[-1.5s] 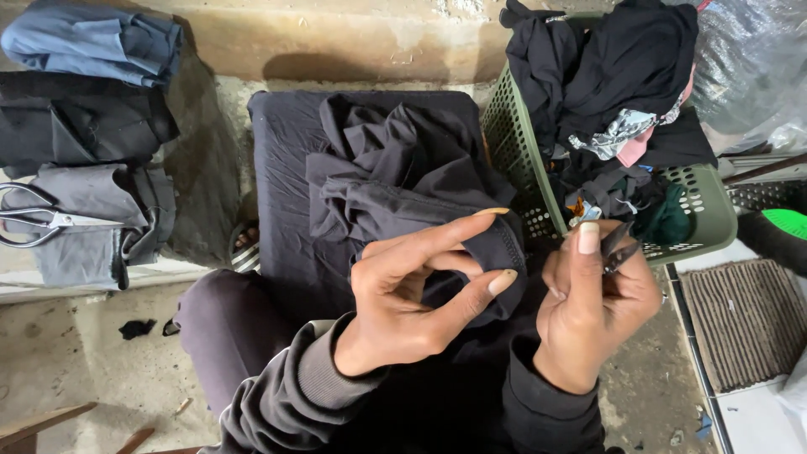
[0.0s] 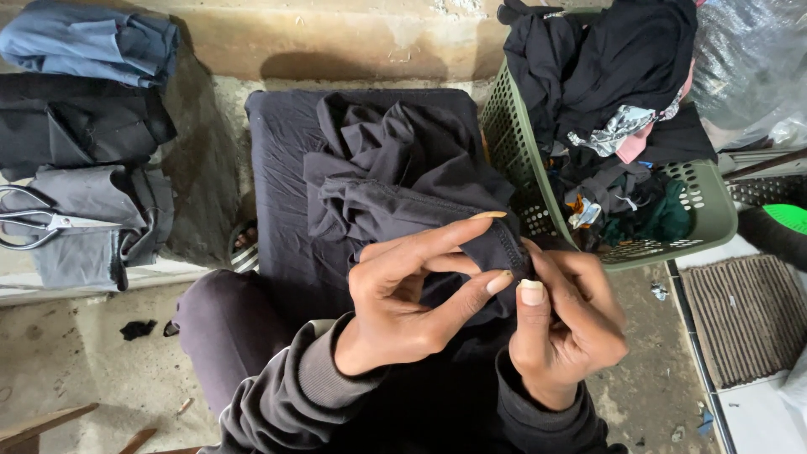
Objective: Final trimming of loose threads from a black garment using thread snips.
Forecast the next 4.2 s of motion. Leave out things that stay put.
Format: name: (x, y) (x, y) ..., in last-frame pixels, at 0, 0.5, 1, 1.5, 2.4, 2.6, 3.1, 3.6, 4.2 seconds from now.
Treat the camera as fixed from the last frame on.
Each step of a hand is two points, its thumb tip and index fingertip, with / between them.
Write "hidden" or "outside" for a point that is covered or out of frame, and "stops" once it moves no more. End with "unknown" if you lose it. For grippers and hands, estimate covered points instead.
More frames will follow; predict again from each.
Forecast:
right hand: (530, 278)/(530, 247) (535, 278)/(524, 251) (530, 283)/(523, 254) (539, 276)/(522, 257) (544, 271)/(531, 312) (542, 266)/(534, 312) (537, 265)/(535, 312) (532, 264)/(521, 293) (543, 263)/(521, 298)

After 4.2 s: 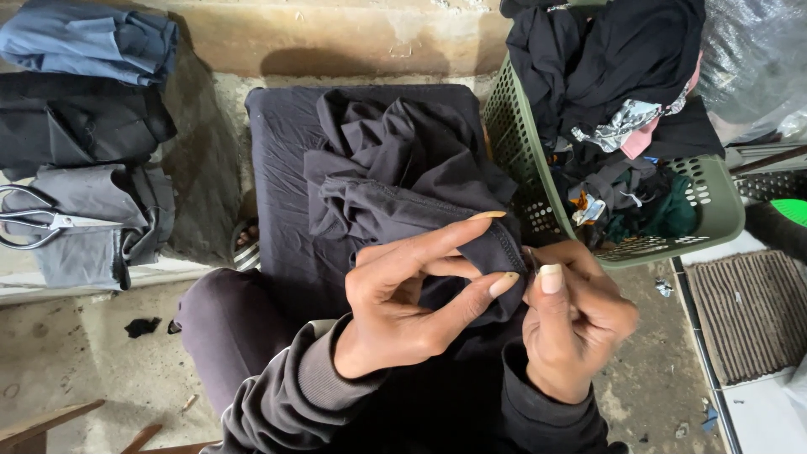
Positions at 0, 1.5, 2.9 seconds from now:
right hand: (545, 264)/(523, 299) (539, 266)/(517, 276) (538, 270)/(519, 265)

